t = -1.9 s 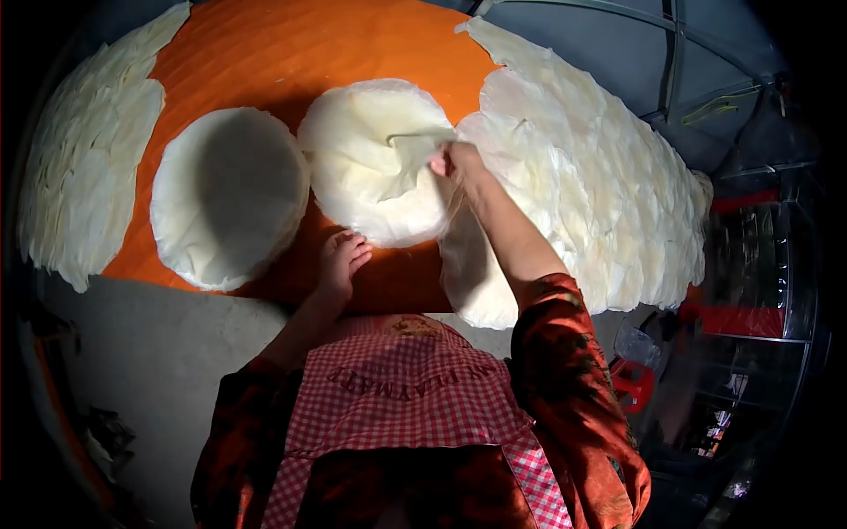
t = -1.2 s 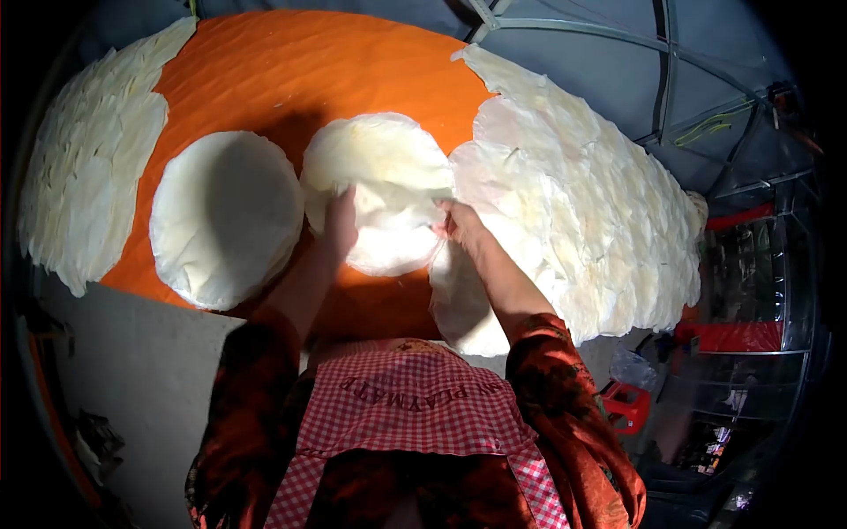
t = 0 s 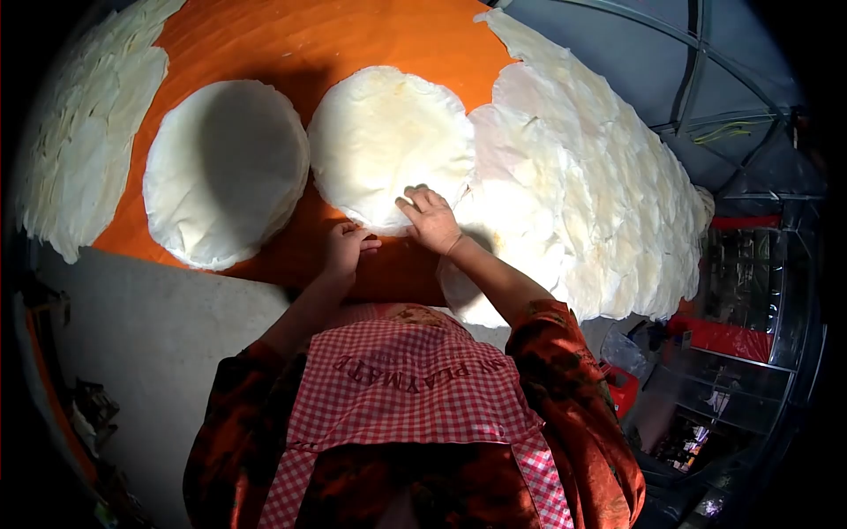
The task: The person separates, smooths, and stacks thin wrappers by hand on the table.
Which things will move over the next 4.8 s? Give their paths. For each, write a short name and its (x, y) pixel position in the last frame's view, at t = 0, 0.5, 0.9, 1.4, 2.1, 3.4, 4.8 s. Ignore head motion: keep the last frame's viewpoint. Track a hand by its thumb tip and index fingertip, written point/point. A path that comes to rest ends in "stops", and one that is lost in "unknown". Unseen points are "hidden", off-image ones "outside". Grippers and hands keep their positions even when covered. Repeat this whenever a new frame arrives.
small stack of round white wrappers: (392, 148) (391, 143) (395, 152) (394, 139) (430, 161) (436, 189) (208, 174)
left hand: (366, 228)/(364, 226) (373, 224)/(375, 221) (372, 224)/(375, 221) (384, 197)/(385, 198) (361, 205)/(360, 189) (380, 234)/(381, 209) (160, 229)/(153, 215)
right hand: (412, 227)/(403, 202) (412, 200)/(406, 185) (410, 224)/(400, 202) (416, 207)/(411, 184) (508, 127)/(501, 122) (499, 193)/(489, 190) (273, 161)/(278, 155)

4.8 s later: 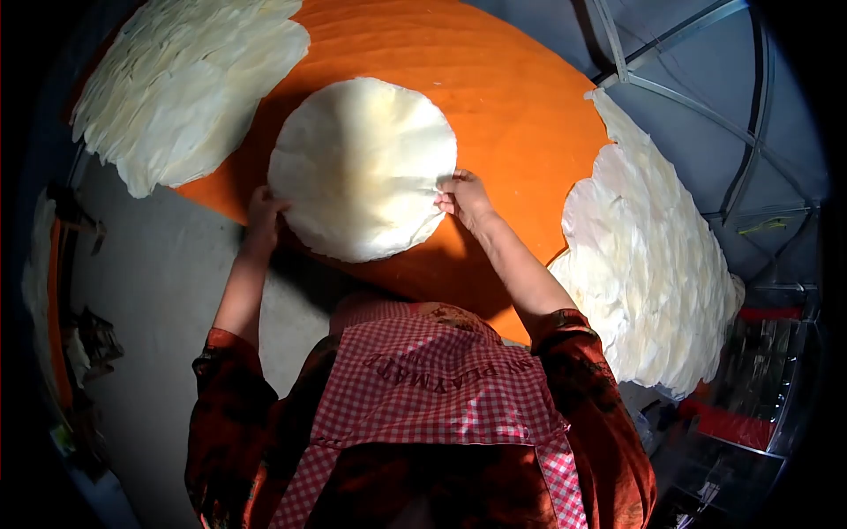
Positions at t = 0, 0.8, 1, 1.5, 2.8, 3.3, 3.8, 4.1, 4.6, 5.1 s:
small stack of round white wrappers: (363, 168) (373, 167) (373, 167) (368, 173) (502, 192) (490, 188) (490, 188) (490, 188) (490, 188) hidden
thick stack of round white wrappers: hidden hidden hidden (361, 181) (498, 194) stops
thin round white wrapper: hidden hidden hidden hidden (620, 240) (612, 251) (697, 247) (624, 285) (656, 244) (504, 190)
left hand: (288, 200)/(279, 184) (316, 177)/(311, 146) (310, 155)/(300, 122) (299, 168)/(277, 150) (477, 200)/(496, 170) (551, 339)/(555, 330) (592, 305)/(590, 304) (611, 279)/(621, 278) (649, 214)/(644, 206) (444, 210)/(444, 201)
right hand: (441, 181)/(443, 177) (379, 244)/(377, 214) (380, 143)/(394, 110) (422, 141)/(450, 130) (585, 222)/(601, 209) (592, 295)/(596, 283) (731, 256)/(725, 248) (638, 314)/(636, 313) (685, 274)/(688, 258) (548, 229)/(550, 223)

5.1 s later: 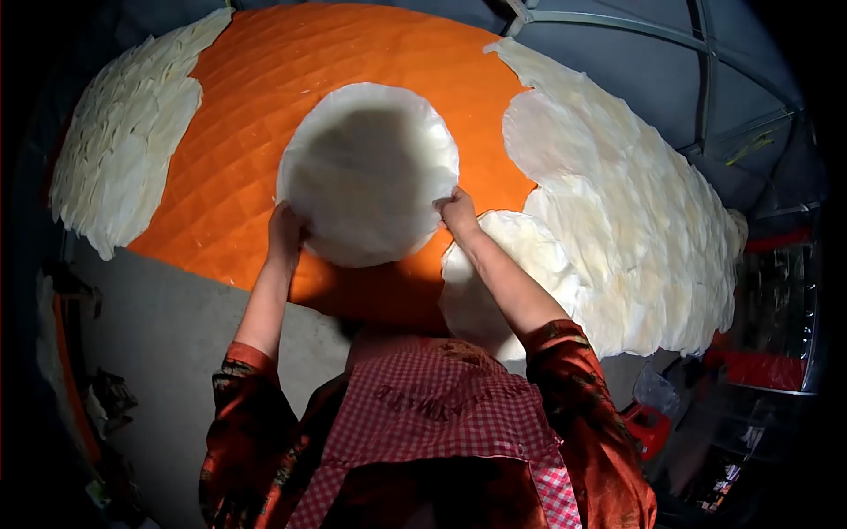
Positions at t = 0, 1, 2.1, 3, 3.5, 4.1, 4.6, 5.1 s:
thin round white wrapper: (551, 138) (551, 138) (551, 138) (556, 140) (603, 98) (462, 111) (365, 180) (367, 182)
left hand: (303, 214)/(301, 205) (365, 137)/(357, 107) (348, 239)/(334, 201) (437, 311)/(432, 299) (503, 257)/(500, 249) (352, 159)/(338, 134) (305, 230)/(298, 226) (372, 298)/(369, 297)
right hand: (432, 202)/(435, 195) (359, 253)/(351, 224) (398, 141)/(408, 113) (528, 173)/(530, 165) (676, 101)/(667, 99) (607, 65)/(602, 65) (448, 178)/(453, 185) (506, 272)/(510, 272)

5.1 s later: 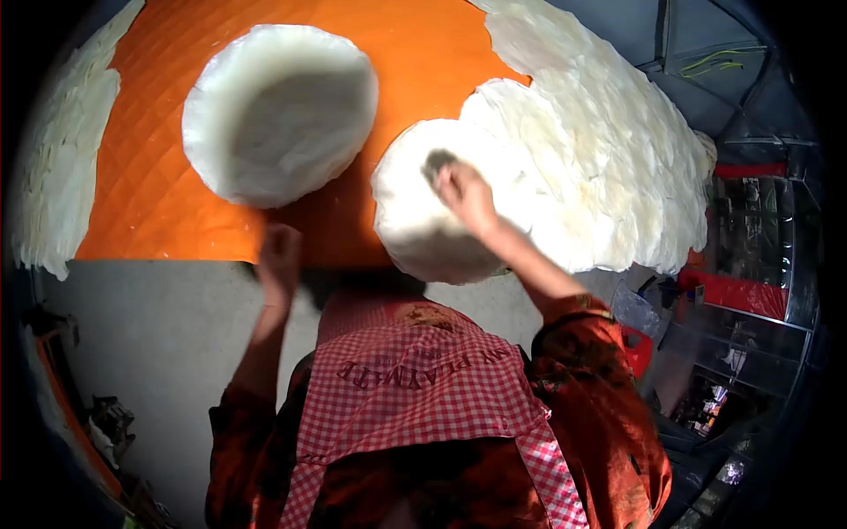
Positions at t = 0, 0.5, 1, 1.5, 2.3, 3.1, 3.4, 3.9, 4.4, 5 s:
few round white wrappers: (447, 201) (450, 203) (452, 200) (450, 213) (454, 199) (465, 183) (486, 168) (267, 109) (278, 111) (287, 108)
left hand: (294, 234)/(292, 234) (400, 262)/(404, 263) (418, 255)/(420, 246) (403, 259)/(404, 249) (429, 252)/(431, 250) (414, 194)/(414, 182) (410, 129)/(414, 115) (182, 132)/(185, 117) (212, 176)/(203, 167) (230, 124)/(218, 97)
right hand: (441, 180)/(447, 181) (433, 279)/(430, 250) (422, 253)/(422, 238) (634, 113)/(629, 117) (430, 258)/(432, 227) (515, 218)/(511, 212) (554, 175)/(553, 157) (347, 87)/(352, 79) (355, 106)/(365, 97) (312, 186)/(312, 144)

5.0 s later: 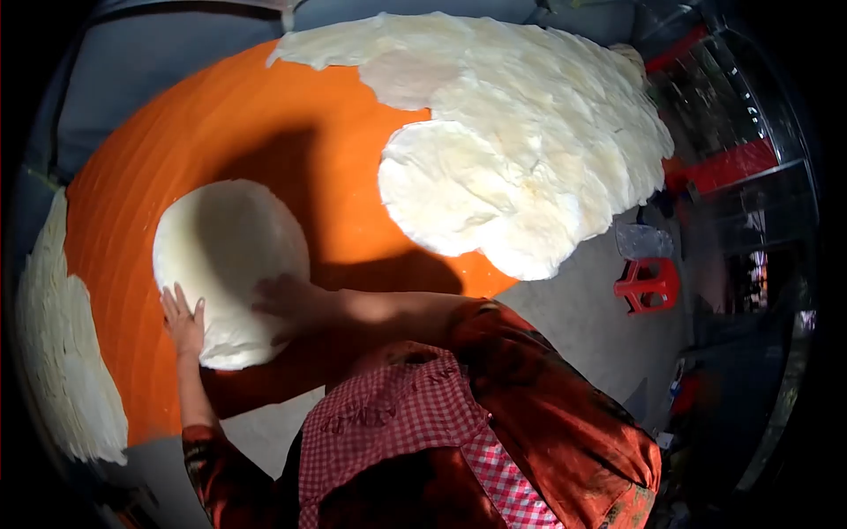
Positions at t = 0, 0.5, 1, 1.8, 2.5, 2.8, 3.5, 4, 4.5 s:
few round cream wrappers: (447, 185) (465, 175) (511, 180) (531, 174) (477, 202) (471, 195) (435, 199) (451, 191) (441, 193)
left hand: (196, 303)/(173, 285) (378, 273)/(380, 270) (420, 234)/(434, 219) (479, 226)/(483, 216) (430, 239)/(428, 232) (430, 245)/(431, 234) (398, 258)/(395, 248) (431, 250)/(414, 241) (442, 255)/(438, 240)
right hand: (286, 335)/(266, 301) (456, 238)/(451, 224) (501, 249)/(501, 246) (512, 147)/(500, 138) (459, 260)/(448, 241) (439, 243)/(439, 225) (567, 76)/(569, 84) (438, 237)/(437, 233) (423, 248)/(432, 246)

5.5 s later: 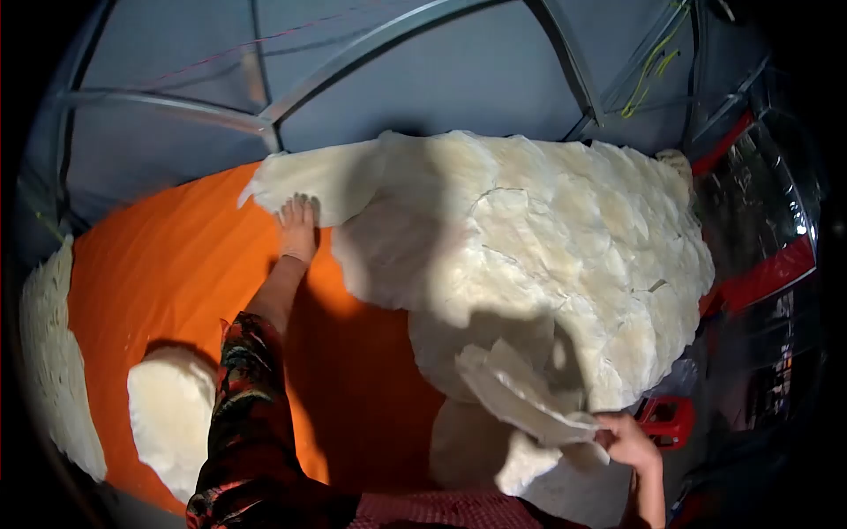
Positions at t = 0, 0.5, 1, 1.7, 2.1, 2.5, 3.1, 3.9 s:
few round cream wrappers: (527, 397) (517, 394) (555, 417) (538, 487) (410, 433) (473, 527) (408, 416) (424, 429)
thin ragged-edged cream wrapper: (318, 183) (410, 240) (428, 257) (388, 422) (388, 422) (388, 422) (404, 417) (415, 427)
left hand: (308, 227)/(306, 202) (420, 290)/(421, 278) (435, 307)/(433, 305) (371, 500)/(407, 499) (362, 473)/(388, 474) (414, 491)/(425, 484) (388, 464)/(383, 454) (386, 459)/(391, 460)
right hand: (598, 439)/(585, 422) (572, 424)/(568, 410) (589, 433)/(587, 419) (600, 503)/(580, 498) (431, 488)/(428, 476) (462, 522)/(446, 511) (480, 392)/(476, 383) (489, 396)/(484, 390)

